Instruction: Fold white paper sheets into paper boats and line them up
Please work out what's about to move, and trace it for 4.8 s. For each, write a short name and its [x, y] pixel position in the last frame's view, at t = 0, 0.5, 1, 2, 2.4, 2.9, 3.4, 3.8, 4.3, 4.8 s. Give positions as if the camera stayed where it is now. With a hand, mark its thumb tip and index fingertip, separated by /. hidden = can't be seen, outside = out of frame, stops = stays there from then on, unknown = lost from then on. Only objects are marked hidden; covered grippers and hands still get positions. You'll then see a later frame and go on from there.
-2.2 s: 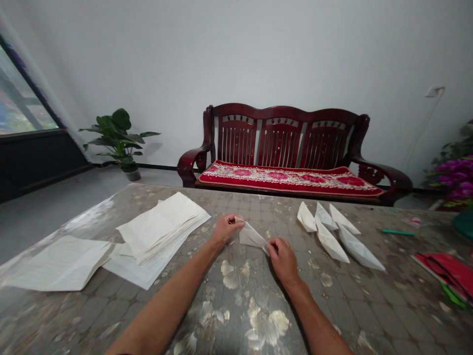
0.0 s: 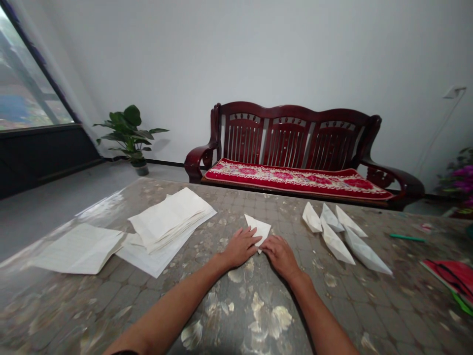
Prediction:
left hand: [257, 249]/[262, 239] [260, 250]/[261, 234] [259, 253]/[261, 231] [258, 252]/[257, 231] [249, 238]/[250, 230] [256, 235]/[261, 226] [257, 228]/[256, 221] [255, 230]/[255, 221] [250, 230]/[254, 227] [240, 233]/[247, 233]
right hand: [263, 247]/[260, 251] [264, 246]/[261, 241] [263, 242]/[262, 237] [262, 233]/[259, 233] [266, 234]/[260, 233] [264, 231]/[264, 221] [266, 233]/[264, 223] [267, 232]/[263, 224] [270, 233]/[265, 223] [271, 240]/[260, 234]

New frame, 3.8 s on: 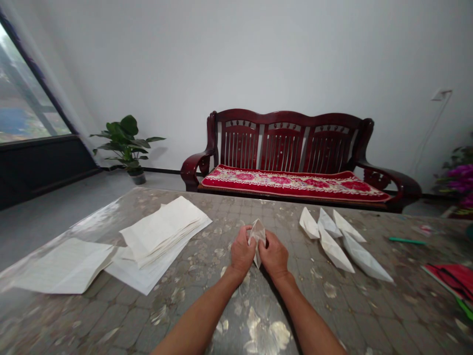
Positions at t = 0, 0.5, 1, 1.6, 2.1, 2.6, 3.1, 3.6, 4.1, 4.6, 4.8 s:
folded white paper: [257, 237] [256, 247] [252, 244] [251, 244] [255, 241] [255, 242] [253, 242] [255, 245] [256, 250] [255, 257] [255, 255]
left hand: [251, 238]/[251, 229] [247, 239]/[251, 236] [236, 242]/[243, 242] [240, 247]/[243, 246] [254, 252]/[257, 241] [254, 252]/[255, 237] [256, 254]/[255, 237] [256, 253]/[255, 236] [260, 262]/[257, 244] [256, 245]/[260, 234] [255, 242]/[259, 233]
right hand: [264, 240]/[259, 232] [267, 242]/[261, 231] [269, 249]/[257, 242] [263, 255]/[257, 248] [262, 255]/[257, 247] [265, 254]/[260, 253] [257, 245]/[254, 234] [258, 234]/[259, 223] [259, 242]/[260, 229] [260, 241]/[260, 229] [269, 247]/[259, 235]

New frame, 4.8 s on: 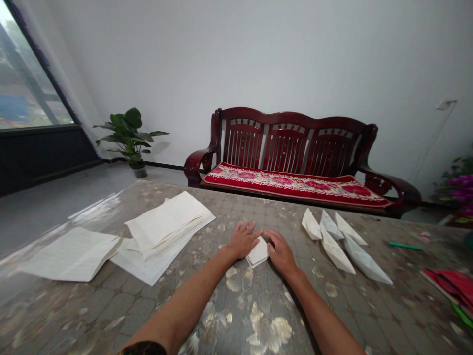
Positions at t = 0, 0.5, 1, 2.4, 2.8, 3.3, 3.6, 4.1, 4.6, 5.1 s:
left hand: [258, 240]/[262, 231] [253, 238]/[259, 231] [243, 252]/[247, 247] [244, 239]/[242, 240] [243, 239]/[241, 239] [246, 238]/[245, 238] [247, 238]/[246, 239] [254, 252]/[261, 250] [259, 258]/[260, 242] [260, 256]/[260, 239]
right hand: [271, 246]/[262, 234] [267, 253]/[260, 249] [267, 249]/[264, 250] [271, 245]/[272, 249] [272, 245]/[272, 246] [269, 249]/[264, 250] [265, 251]/[258, 250] [265, 249]/[261, 250] [271, 250]/[266, 250] [271, 249]/[267, 243]

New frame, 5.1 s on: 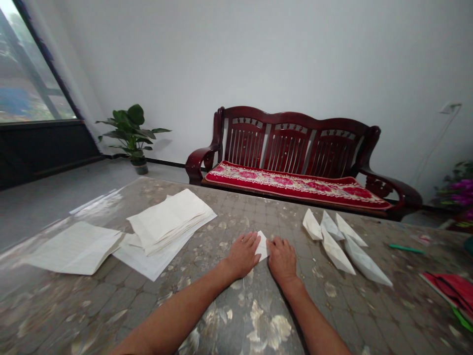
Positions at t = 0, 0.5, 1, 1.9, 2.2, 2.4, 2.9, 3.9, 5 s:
folded white paper: [260, 247] [260, 247] [260, 248] [260, 248] [260, 248] [260, 250] [258, 256] [274, 247] [262, 245]
left hand: [261, 255]/[261, 238] [264, 254]/[262, 234] [263, 253]/[262, 234] [262, 249]/[261, 231] [260, 244]/[261, 232] [260, 242]/[266, 236] [257, 253]/[259, 239] [265, 243]/[261, 239] [256, 249]/[254, 254]
right hand: [271, 248]/[267, 242] [270, 248]/[266, 237] [270, 248]/[266, 236] [277, 258]/[272, 249] [278, 258]/[272, 250] [278, 259]/[272, 253] [278, 259]/[271, 253] [283, 253]/[279, 242] [273, 254]/[269, 253]

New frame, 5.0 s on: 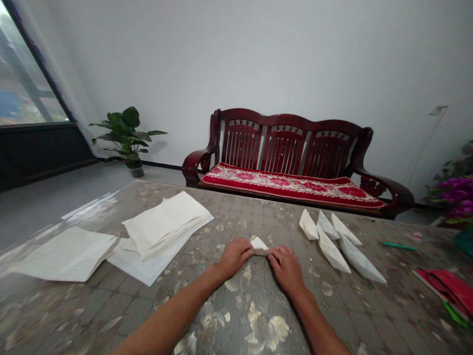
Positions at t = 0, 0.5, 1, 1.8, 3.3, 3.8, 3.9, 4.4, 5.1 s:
left hand: [253, 250]/[251, 256] [254, 250]/[254, 256] [251, 247]/[250, 253] [249, 246]/[245, 247] [257, 249]/[256, 242] [251, 247]/[256, 242] [250, 247]/[256, 242] [251, 251]/[259, 246] [254, 248]/[258, 248]
right hand: [270, 255]/[266, 254] [267, 255]/[265, 256] [269, 251]/[269, 256] [268, 250]/[270, 253] [263, 251]/[267, 249] [268, 252]/[268, 247] [270, 253]/[268, 248] [272, 248]/[266, 244] [273, 244]/[272, 236]

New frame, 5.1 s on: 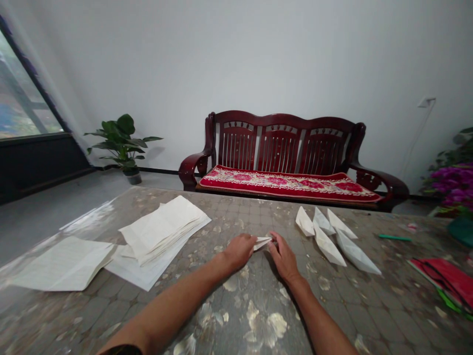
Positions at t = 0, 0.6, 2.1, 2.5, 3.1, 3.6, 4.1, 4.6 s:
left hand: [252, 247]/[256, 247] [258, 244]/[264, 244] [259, 262]/[263, 252] [256, 258]/[260, 254] [257, 252]/[259, 251] [254, 244]/[252, 248] stops
right hand: [270, 243]/[269, 234] [270, 248]/[267, 234] [267, 254]/[262, 250] [267, 262]/[262, 254] [266, 253]/[263, 250] [270, 249]/[271, 254] [271, 248]/[273, 252] [272, 248]/[275, 250]

